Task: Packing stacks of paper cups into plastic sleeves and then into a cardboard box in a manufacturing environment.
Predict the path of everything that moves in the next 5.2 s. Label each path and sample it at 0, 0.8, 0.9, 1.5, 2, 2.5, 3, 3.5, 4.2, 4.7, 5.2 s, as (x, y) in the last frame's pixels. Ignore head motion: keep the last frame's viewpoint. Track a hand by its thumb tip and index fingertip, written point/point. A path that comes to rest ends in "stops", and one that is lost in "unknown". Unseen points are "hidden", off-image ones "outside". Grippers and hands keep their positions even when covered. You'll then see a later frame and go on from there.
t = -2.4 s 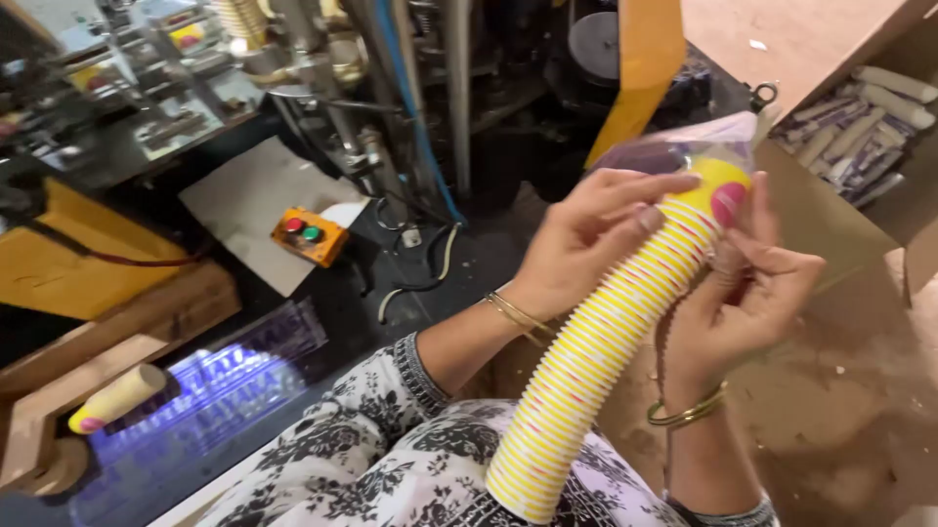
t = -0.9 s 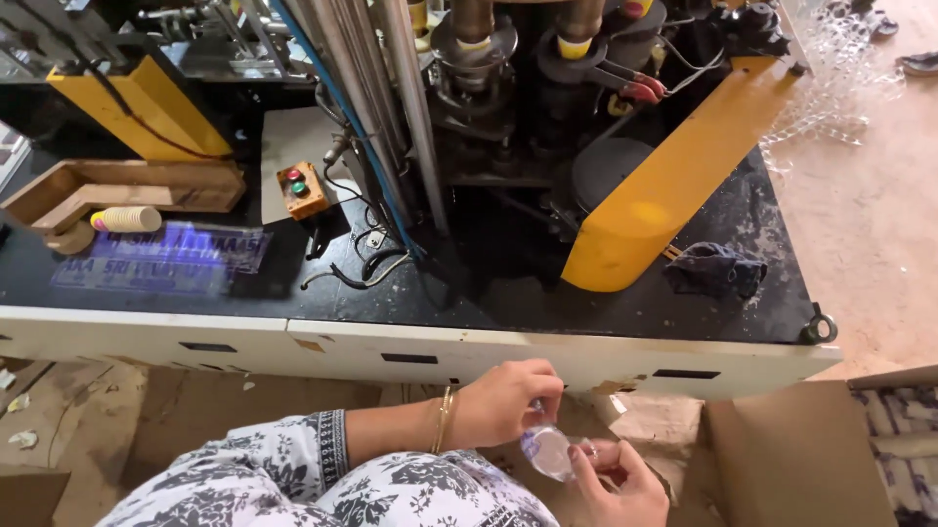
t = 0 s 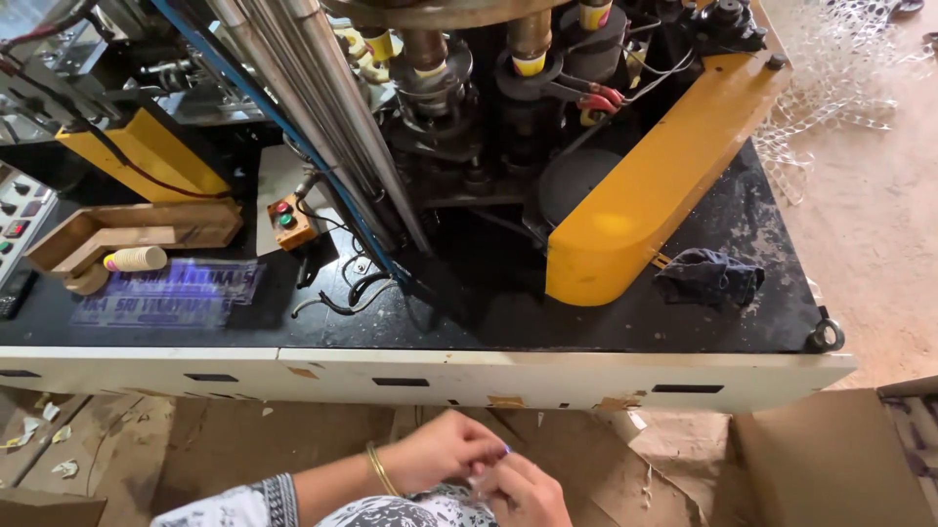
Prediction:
long stack of yellow paper cups: hidden (506, 475) (507, 474) (468, 444) (350, 430) (188, 479) (51, 521) outside outside outside outside
clear plastic sleeve with purple print: (484, 471) (507, 472) (508, 471) (468, 442) (352, 426) (227, 419) (51, 521) outside outside outside outside
left hand: (497, 447)/(501, 461) (526, 440)/(532, 424) (523, 436)/(525, 429) (449, 423)/(448, 416) (257, 423)/(256, 420) (97, 430)/(100, 400) outside outside outside outside outside
right hand: (500, 484)/(489, 483) (514, 466)/(521, 467) (517, 463)/(524, 468) (455, 446)/(473, 430) (266, 438)/(284, 437) (57, 421)/(68, 423) (30, 397)/(49, 396) outside (47, 506)/(58, 510) (129, 489)/(127, 503) (92, 501)/(95, 510)

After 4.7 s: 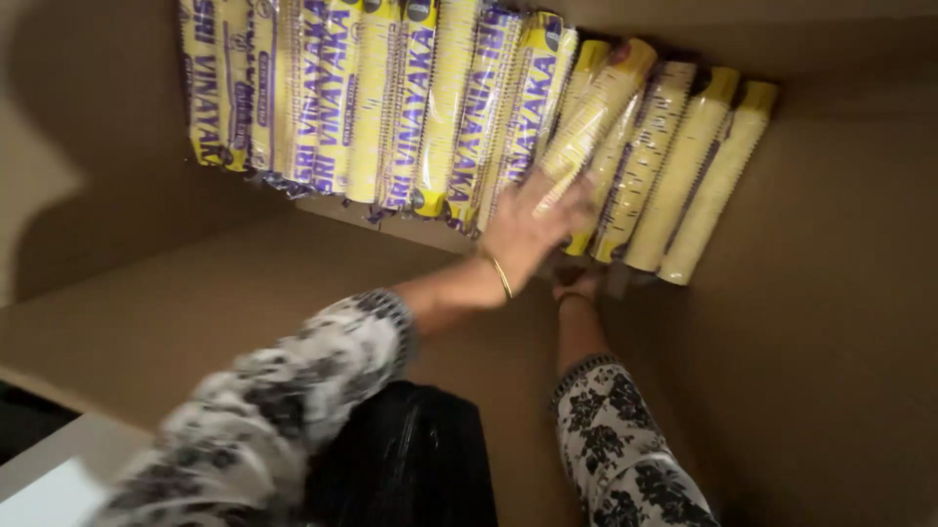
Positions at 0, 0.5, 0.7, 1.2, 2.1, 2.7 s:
long stack of yellow paper cups: (589, 132) (583, 151) (583, 151) (568, 147) (528, 133) outside
clear plastic sleeve with purple print: (589, 132) (583, 151) (583, 151) (568, 147) (528, 133) outside
left hand: (543, 239)/(586, 224) (495, 282)/(503, 268) (501, 271)/(509, 256) (509, 289)/(507, 273) (407, 294)/(415, 282) outside
right hand: (611, 254)/(589, 250) (608, 243)/(592, 228) (601, 249)/(584, 230) (575, 247)/(575, 241) (517, 174)/(561, 143) outside

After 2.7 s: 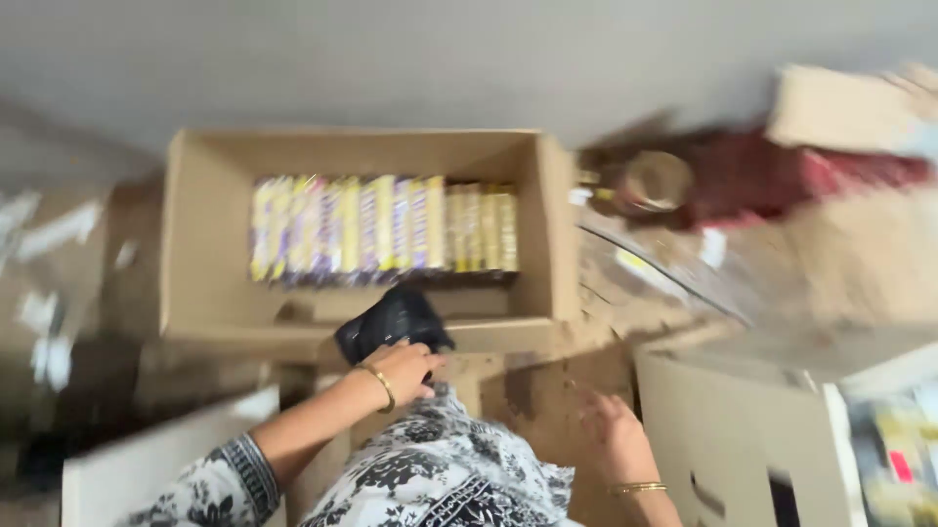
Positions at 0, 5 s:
left hand: (429, 400)/(442, 367) outside
right hand: (590, 415)/(592, 397) outside

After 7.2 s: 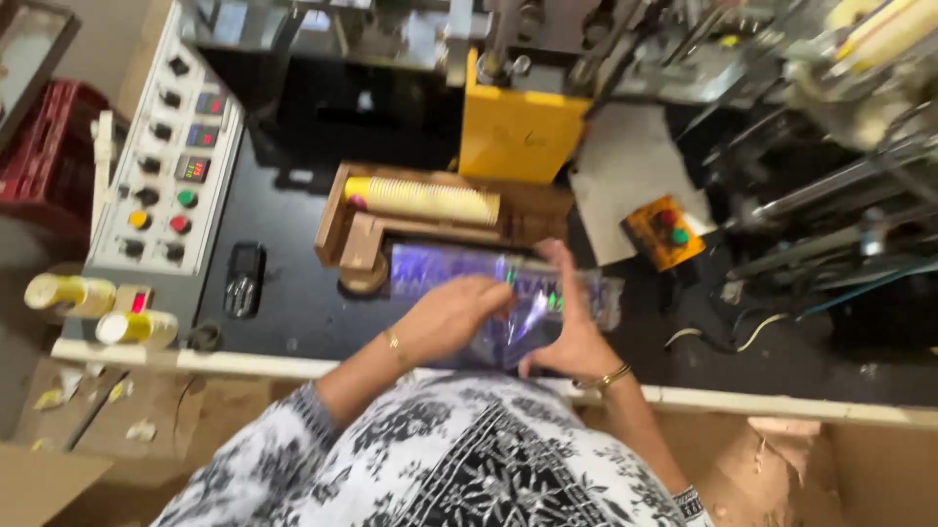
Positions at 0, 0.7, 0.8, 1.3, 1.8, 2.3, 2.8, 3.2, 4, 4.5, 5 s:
clear plastic sleeve with purple print: (520, 315) (490, 290) (495, 288) (496, 282) (503, 299) (509, 298) (485, 296) (492, 341) (548, 392) (552, 354) (589, 377)
left hand: (492, 314)/(501, 308) (416, 277)/(413, 271) (412, 260)/(411, 261) (361, 216)/(367, 216) (357, 243)/(366, 264) (386, 268)/(387, 263) (367, 256)/(358, 265) (483, 310)/(471, 309) (584, 392)/(577, 384) (550, 340)/(550, 326) (551, 332)/(560, 304)
right hand: (522, 355)/(571, 242) (579, 316)/(590, 303) (587, 318)/(598, 304) (638, 311)/(631, 311) (650, 307)/(639, 339) (646, 314)/(635, 336) (592, 307)/(618, 304) (496, 316)/(503, 314) (598, 372)/(593, 364) (595, 371)/(592, 368) (702, 364)/(692, 360)

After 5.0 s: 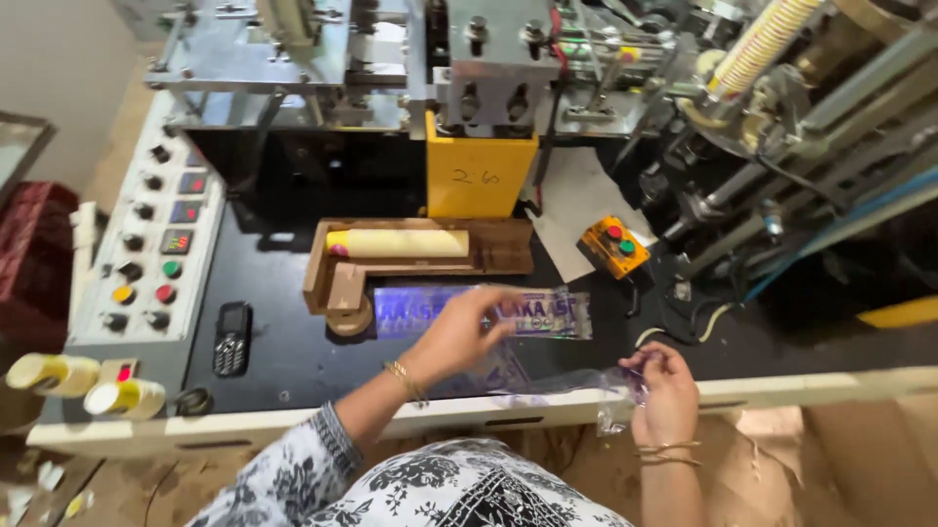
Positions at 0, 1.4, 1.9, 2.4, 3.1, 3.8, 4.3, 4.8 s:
long stack of yellow paper cups: (397, 243) (397, 243) (397, 243) (381, 261) (376, 244) (387, 255) (379, 269) (363, 358)
clear plastic sleeve with purple print: (564, 389) (568, 374) (545, 397) (499, 369) (495, 365) (507, 378) (499, 369) (469, 402)
short stack of yellow paper cups: (762, 44) hidden (493, 278) (472, 265) (473, 260) (455, 322) stops
right hand: (656, 354)/(647, 351) (630, 327)/(615, 333) (590, 338)/(577, 348) (487, 274)/(494, 265) (465, 270)/(477, 263) (505, 313)/(495, 313) (464, 274)/(457, 283) (501, 431)/(480, 441)

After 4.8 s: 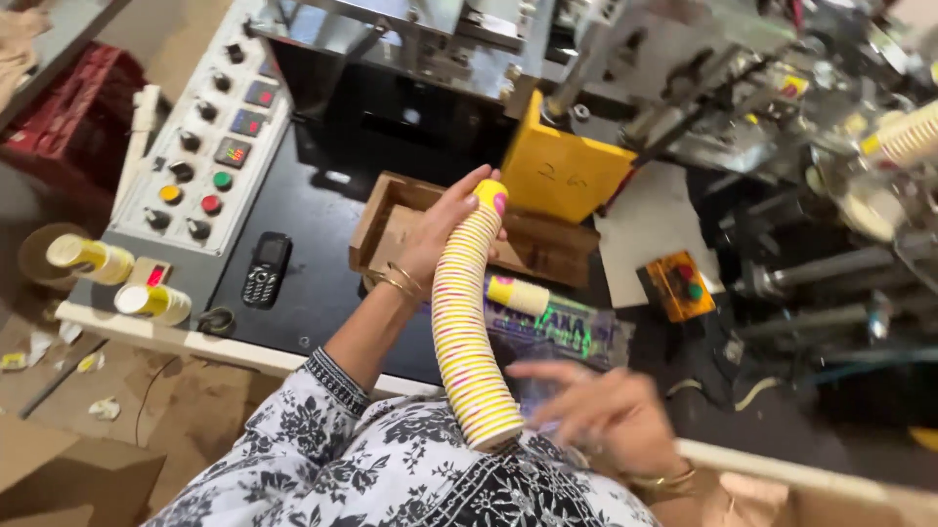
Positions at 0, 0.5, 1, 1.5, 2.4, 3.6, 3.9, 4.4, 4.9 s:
long stack of yellow paper cups: (460, 315) (532, 394) outside hidden outside outside outside outside outside
clear plastic sleeve with purple print: (550, 388) (652, 330) (680, 318) outside outside outside outside outside outside
left hand: (466, 197)/(484, 168) (587, 261)/(606, 229) (644, 375)/(654, 297) outside outside outside outside outside outside
right hand: (574, 425)/(555, 429) (704, 293)/(716, 292) (667, 364)/(679, 366) outside outside outside outside outside outside

